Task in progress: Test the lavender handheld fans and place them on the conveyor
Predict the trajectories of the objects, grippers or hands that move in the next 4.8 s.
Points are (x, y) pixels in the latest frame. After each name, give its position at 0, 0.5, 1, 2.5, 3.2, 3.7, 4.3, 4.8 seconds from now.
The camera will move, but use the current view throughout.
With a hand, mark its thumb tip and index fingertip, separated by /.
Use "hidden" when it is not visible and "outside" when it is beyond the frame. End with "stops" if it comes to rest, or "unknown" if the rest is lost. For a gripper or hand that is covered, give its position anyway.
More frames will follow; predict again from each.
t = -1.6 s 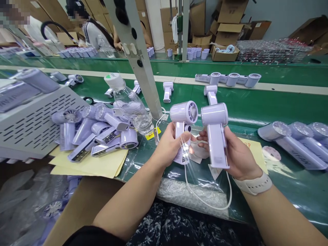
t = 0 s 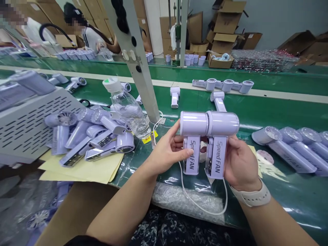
lavender handheld fan: (193, 137) (188, 157) (172, 162) hidden hidden hidden hidden hidden
lavender handheld fan: (220, 139) (219, 154) (310, 182) hidden hidden hidden hidden hidden
lavender handheld fan: (175, 96) (175, 96) (175, 96) (175, 96) (180, 127) (180, 126) (169, 128) (161, 127)
lavender handheld fan: (218, 101) (218, 101) (218, 101) (231, 97) (198, 125) (188, 121) (187, 117) (185, 119)
white charging cable: (206, 210) (206, 210) (206, 210) (206, 210) (206, 210) (205, 217) (186, 235) (189, 223)
left hand: (195, 151)/(188, 123) (197, 165)/(189, 143) (164, 143)/(158, 119) (197, 142)/(196, 139) (178, 114)/(191, 126) (168, 114)/(186, 127) (158, 126)/(183, 133) (144, 116)/(175, 131)
right hand: (223, 133)/(213, 123) (206, 159)/(228, 123) (304, 215)/(308, 151) (211, 103)/(214, 100) (192, 149)/(190, 138) (206, 155)/(202, 155) (194, 155)/(192, 169) (194, 154)/(195, 172)

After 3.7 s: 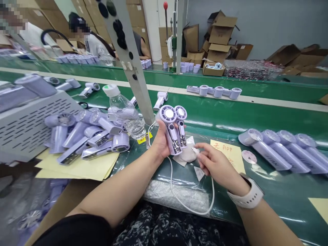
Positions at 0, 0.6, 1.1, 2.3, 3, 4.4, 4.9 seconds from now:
lavender handheld fan: (170, 127) (157, 127) (151, 127) (175, 137) (182, 143) (166, 117) (168, 120)
lavender handheld fan: (181, 124) (179, 119) (177, 122) (196, 144) (200, 156) (205, 124) (201, 127)
white charging cable: (192, 211) (172, 225) (176, 215) (187, 214) stops
white wiping cloth: (188, 154) (188, 154) hidden (208, 133) (220, 134) (186, 156) (183, 166)
left hand: (159, 116)/(177, 128) (148, 125)/(172, 133) (137, 118)/(165, 132) (167, 127)/(184, 149) (176, 133)/(189, 161) (166, 119)/(171, 124) (178, 135)/(174, 126)
right hand: (194, 154)/(191, 155) (182, 153)/(180, 166) (182, 152)/(183, 168) (210, 129)/(207, 130) (221, 121)/(211, 129) (185, 142)/(188, 128) (189, 137)/(196, 127)

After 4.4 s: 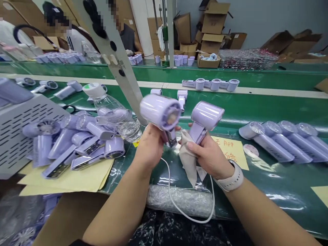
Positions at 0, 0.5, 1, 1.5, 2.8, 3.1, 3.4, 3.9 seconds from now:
lavender handheld fan: (162, 118) (166, 121) (170, 124) (171, 126) (174, 127) (179, 132) (185, 132) (178, 132)
lavender handheld fan: (204, 120) (199, 124) (203, 127) (207, 125) (207, 127) (205, 133) (210, 131) (216, 132)
white wiping cloth: (188, 159) (187, 171) stops
left hand: (162, 120)/(168, 123) (177, 137)/(171, 125) (181, 145)/(177, 130) (182, 145)/(179, 128) (186, 132)/(176, 127) (175, 130)/(173, 128) (179, 138)/(178, 126) (179, 136)/(184, 130)
right hand: (185, 143)/(187, 127) (189, 138)/(196, 125) (195, 142)/(196, 132) (199, 141)/(199, 131) (204, 131)/(203, 134) (212, 127)/(198, 134) (214, 129)/(203, 131) (221, 127)/(213, 132)

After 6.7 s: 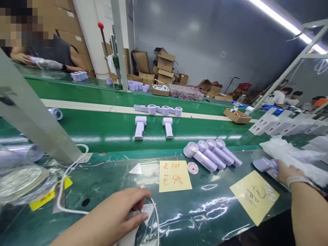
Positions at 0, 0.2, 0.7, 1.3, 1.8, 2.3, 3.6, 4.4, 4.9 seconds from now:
lavender handheld fan: (140, 126) (140, 126) (136, 124) (104, 163) (76, 169) (62, 174) (43, 189) (118, 150) (98, 166)
lavender handheld fan: (168, 126) (168, 126) (143, 122) (103, 165) (79, 168) (62, 170) (78, 171) (121, 187) (136, 166)
white charging cable: (157, 226) (157, 226) (149, 225) outside outside outside outside outside outside
left hand: (144, 209)/(151, 202) (141, 197)/(148, 187) (138, 177)/(139, 171) (101, 152)/(119, 157) (44, 159)/(100, 166) (31, 173)/(98, 172) outside/(83, 187) (111, 205)/(124, 178) (120, 186)/(119, 161)

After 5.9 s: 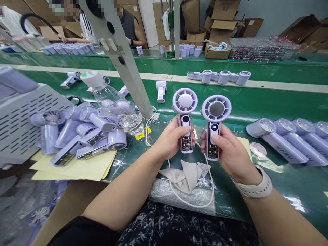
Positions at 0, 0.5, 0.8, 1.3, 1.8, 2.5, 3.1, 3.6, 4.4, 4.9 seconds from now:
lavender handheld fan: (185, 116) (185, 117) (185, 117) (185, 116) (186, 118) (186, 120) (187, 125) (194, 127) (197, 144) (198, 147)
lavender handheld fan: (215, 122) (216, 121) (217, 121) (217, 121) (220, 123) (217, 125) (223, 129) (232, 127) (242, 152) (226, 147)
left hand: (194, 129)/(190, 122) (195, 131)/(191, 124) (195, 130)/(191, 123) (194, 131)/(191, 121) (198, 134)/(192, 127) (201, 135)/(188, 123) (190, 128)/(196, 127) (200, 134)/(199, 122) (204, 142)/(202, 127) unknown
right hand: (208, 133)/(206, 130) (209, 131)/(207, 131) (211, 130)/(209, 131) (211, 129)/(210, 131) (218, 124)/(215, 128) (222, 122)/(209, 127) (229, 123)/(214, 134) (242, 122)/(228, 124) (215, 158)/(232, 131) unknown

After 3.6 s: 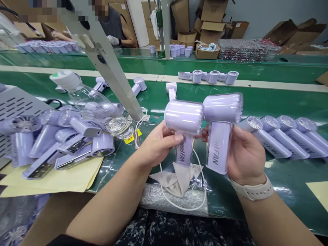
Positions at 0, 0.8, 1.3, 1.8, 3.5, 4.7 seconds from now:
lavender handheld fan: (183, 128) (185, 147) (186, 150) (187, 155) hidden hidden
lavender handheld fan: (221, 127) (230, 153) (215, 149) (205, 145) hidden hidden
lavender handheld fan: (138, 85) (138, 85) (138, 85) (138, 85) hidden (148, 116)
lavender handheld fan: (171, 90) (171, 90) (171, 90) (171, 90) hidden (164, 112)
white charging cable: (186, 209) (186, 209) (186, 209) (186, 209) (186, 209) (159, 245)
left hand: (188, 136)/(189, 123) (192, 144)/(190, 129) unknown
right hand: (230, 122)/(217, 124) (205, 160)/(220, 132) unknown

